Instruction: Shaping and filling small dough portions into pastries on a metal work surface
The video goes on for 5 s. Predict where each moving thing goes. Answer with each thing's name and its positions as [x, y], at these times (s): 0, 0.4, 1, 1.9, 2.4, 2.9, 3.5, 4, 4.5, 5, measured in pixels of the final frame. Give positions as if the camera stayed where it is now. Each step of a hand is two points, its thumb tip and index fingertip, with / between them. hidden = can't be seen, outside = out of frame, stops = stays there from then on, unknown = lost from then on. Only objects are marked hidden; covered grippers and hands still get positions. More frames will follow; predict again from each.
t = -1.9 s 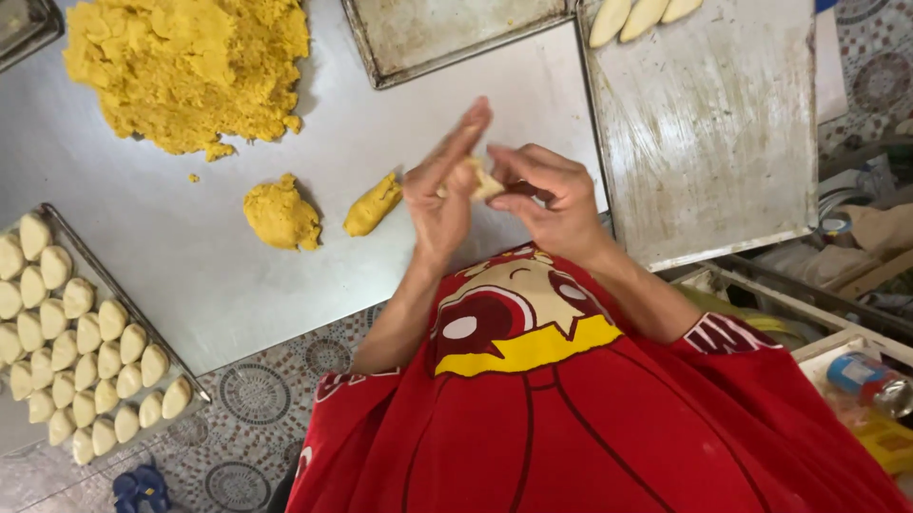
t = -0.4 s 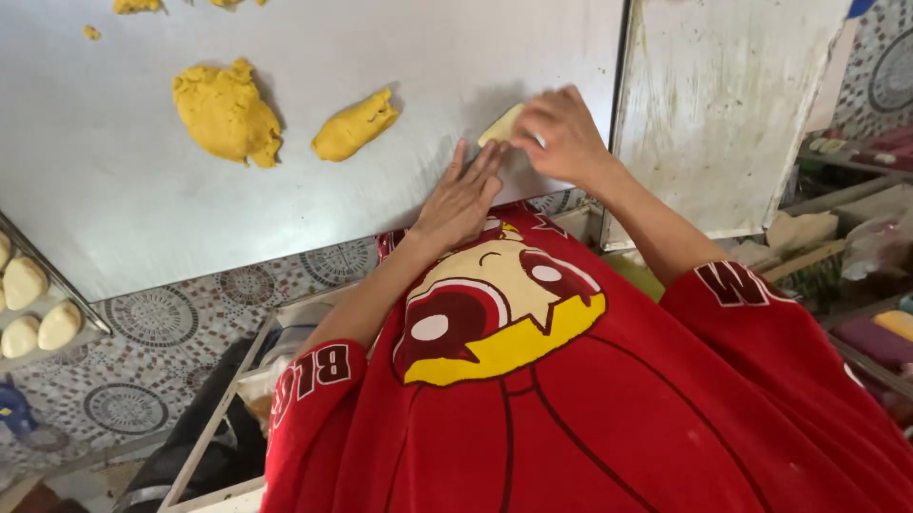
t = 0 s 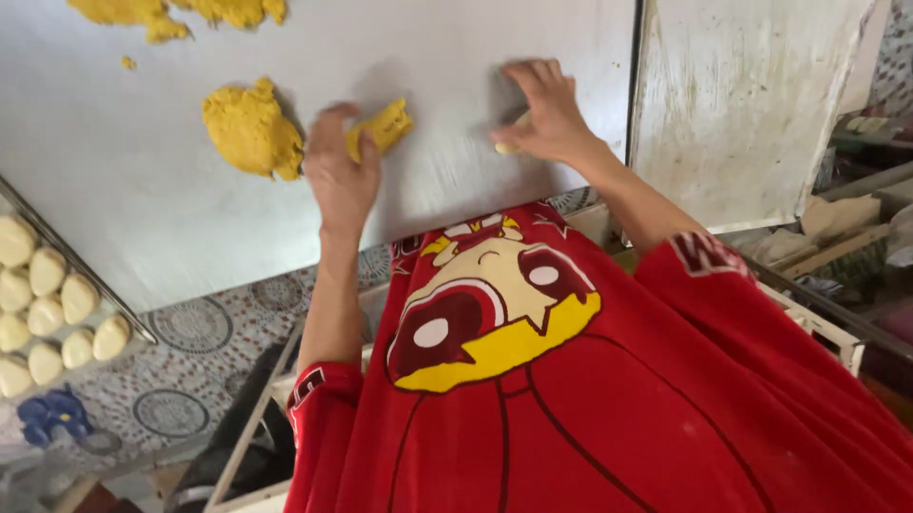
pale oval dough pastry: [512, 135] [630, 91] [711, 13] outside stops
yellow filling log: [379, 130] [383, 145] [412, 98] [378, 80] stops
small yellow filling portion: hidden hidden hidden [653, 14] [659, 42] outside [499, 101] [537, 139] [552, 101] [538, 81]
pale dough pastry piece: hidden hidden hidden hidden hidden outside [442, 105] [532, 106] [551, 81] [549, 86]
left hand: [374, 130]/[364, 108] [433, 148]/[395, 89] [439, 96]/[416, 68] [488, 33]/outside outside outside [431, 102]/[436, 101] [535, 126]/[527, 107] [532, 81]/[534, 58] [581, 63]/[576, 54]
right hand: [488, 135]/[493, 70] [615, 115]/[627, 86] unknown

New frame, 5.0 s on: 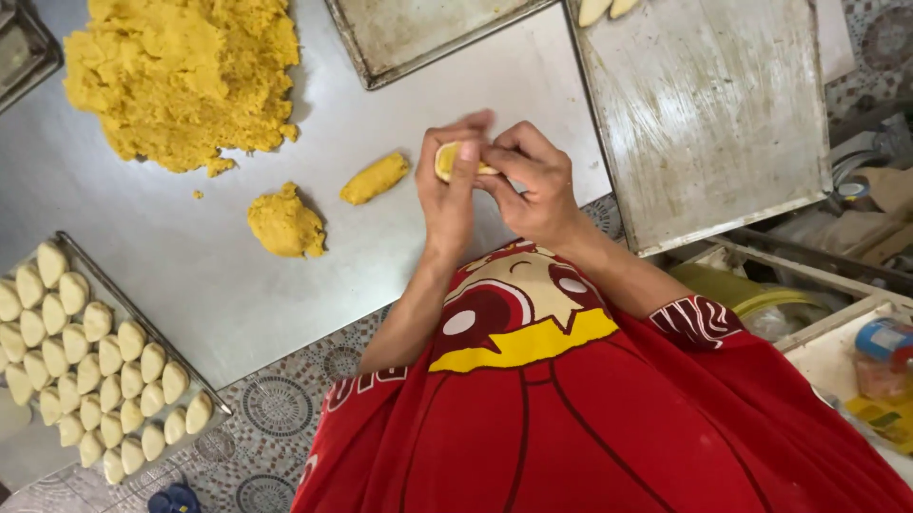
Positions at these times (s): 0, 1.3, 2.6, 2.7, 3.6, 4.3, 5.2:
yellow filling log: [375, 178] [375, 178] [377, 165] [398, 177] [395, 181] [420, 155] [396, 138]
pale dough pastry piece: [459, 161] [506, 194] [736, 1] outside outside hidden outside
left hand: [473, 140]/[477, 133] [511, 277]/[489, 198] [397, 144]/[359, 121] [431, 177]/[390, 151] [423, 173]/[402, 150] [439, 147]/[421, 128] outside
right hand: [470, 173]/[471, 151] [511, 187]/[505, 189] outside outside outside [417, 152]/[414, 126] [577, 103]/[584, 95]

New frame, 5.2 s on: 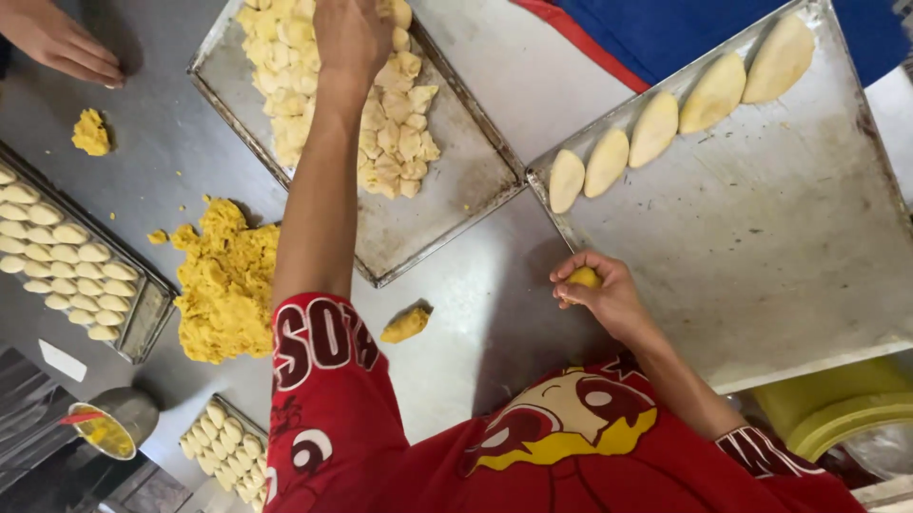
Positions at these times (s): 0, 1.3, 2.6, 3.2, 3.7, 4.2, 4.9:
small yellow filling portion: [582, 279] [448, 442] [450, 466] hidden hidden hidden hidden
pale dough pastry piece: hidden [437, 428] [456, 465] [535, 341] [483, 379] [490, 377] [499, 378]
left hand: [373, 12]/outside [451, 446]/[440, 422] [466, 479]/[479, 436] [548, 320]/[537, 302] [479, 382]/[462, 363] [500, 375]/[494, 359] [457, 404]/[460, 387]
right hand: [554, 290]/[561, 279] [443, 447]/[433, 418] [478, 481]/[470, 474] [534, 356]/[529, 350] [454, 373]/[455, 325] [436, 365]/[437, 319] [455, 364]/[458, 309]

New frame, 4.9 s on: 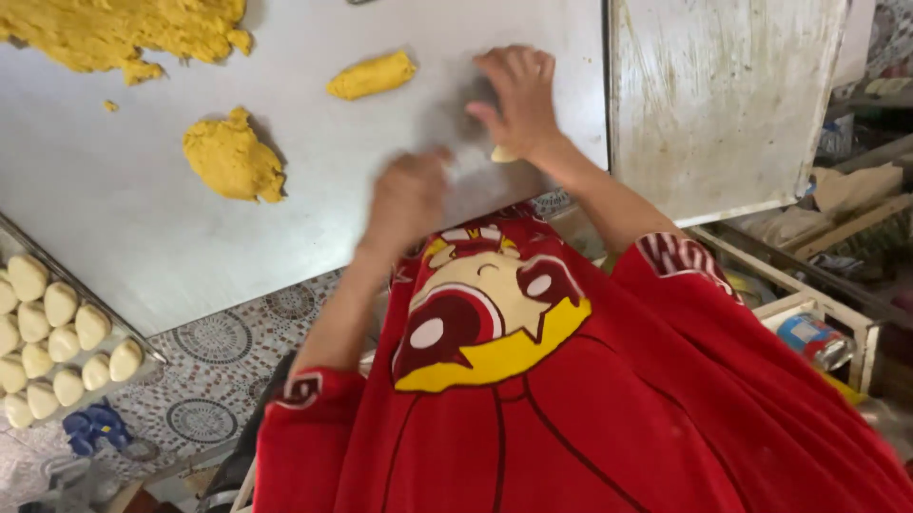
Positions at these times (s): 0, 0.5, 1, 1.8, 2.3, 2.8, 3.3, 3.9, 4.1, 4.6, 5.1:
yellow filling log: [372, 76] [383, 104] [377, 90] [417, 148] [367, 78] stops
pale dough pastry piece: [505, 151] [611, 77] outside outside stops
small yellow filling portion: hidden hidden hidden hidden [656, 54] [658, 58] [658, 4] [488, 138] [460, 167] [509, 156] [535, 143]
pale dough pastry piece: hidden hidden hidden hidden hidden hidden outside [445, 117] [444, 148] [523, 138] [574, 142]
left hand: [435, 183]/[449, 158] [385, 126]/[382, 84] [384, 20]/outside [426, 158]/[414, 139] outside outside outside [438, 110]/[443, 112] [459, 163]/[457, 141] [488, 147]/[500, 117] [562, 115]/[580, 96]
right hand: [474, 106]/[472, 61] [612, 86]/[625, 57] outside [412, 154]/[411, 134] [615, 59]/[639, 52] [623, 63]/[644, 56] outside [480, 156]/[494, 109] [434, 194]/[460, 145] [504, 147]/[514, 112] [542, 135]/[550, 108]

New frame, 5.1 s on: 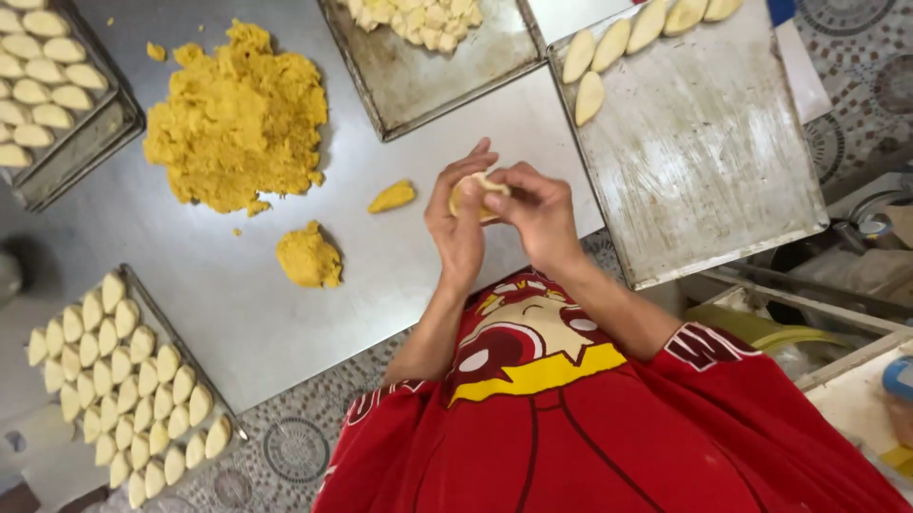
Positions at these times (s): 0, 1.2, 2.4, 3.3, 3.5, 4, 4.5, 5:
yellow filling log: [392, 197] [392, 197] [402, 199] [475, 194] [457, 218] [430, 188] stops
pale dough pastry piece: [481, 192] hidden [554, 204] [621, 91] stops
small yellow filling portion: hidden hidden hidden hidden hidden [616, 151] [635, 133] [490, 99]
left hand: [471, 178]/[488, 166] [458, 290]/[394, 249] [407, 216]/[392, 174] [472, 193]/[459, 164] [455, 214]/[443, 199] [435, 73]/[430, 58] unknown
right hand: [476, 198]/[480, 180] [429, 232]/[434, 195] [550, 223]/[559, 195] [458, 194]/[461, 157] [434, 218]/[438, 188] [590, 159]/[608, 152] [609, 144]/[624, 135] [451, 97]/[452, 93]

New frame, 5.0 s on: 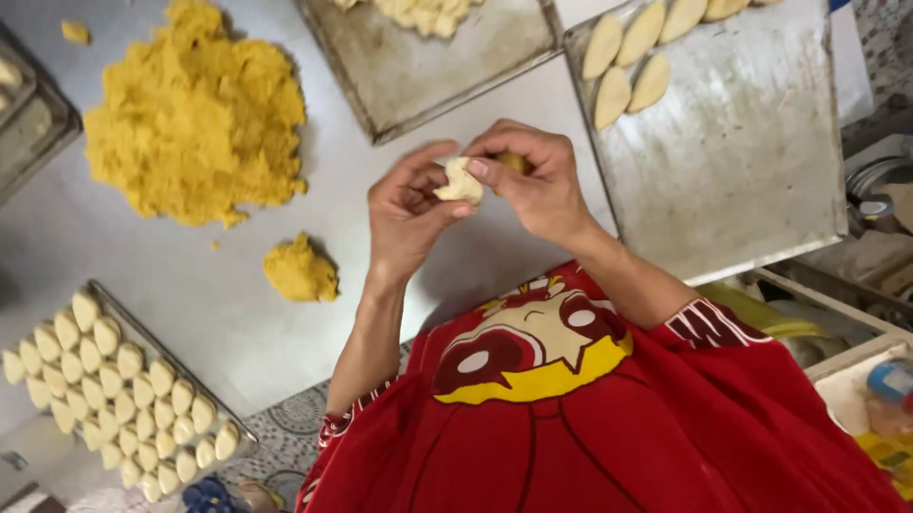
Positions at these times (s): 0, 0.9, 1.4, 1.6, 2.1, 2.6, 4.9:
fist-sized lump of yellow filling: [300, 269] [300, 269] [300, 269] [300, 269] [300, 269] [300, 269] [360, 246]
small yellow filling portion: [511, 164] [506, 295] [531, 280] [531, 267] [501, 277] hidden hidden
pale dough pastry piece: [459, 181] [484, 276] [534, 260] [526, 254] [509, 274] [529, 258] hidden
left hand: [472, 201]/[445, 144] [499, 280]/[494, 272] [515, 269]/[524, 253] [516, 261]/[513, 238] [506, 258]/[533, 252] [554, 249]/[549, 233] [377, 241]/[340, 224]
right hand: [465, 161]/[465, 153] [493, 316]/[500, 266] [526, 277]/[530, 246] [520, 276]/[528, 243] [518, 293]/[523, 270] [532, 274]/[536, 262] unknown

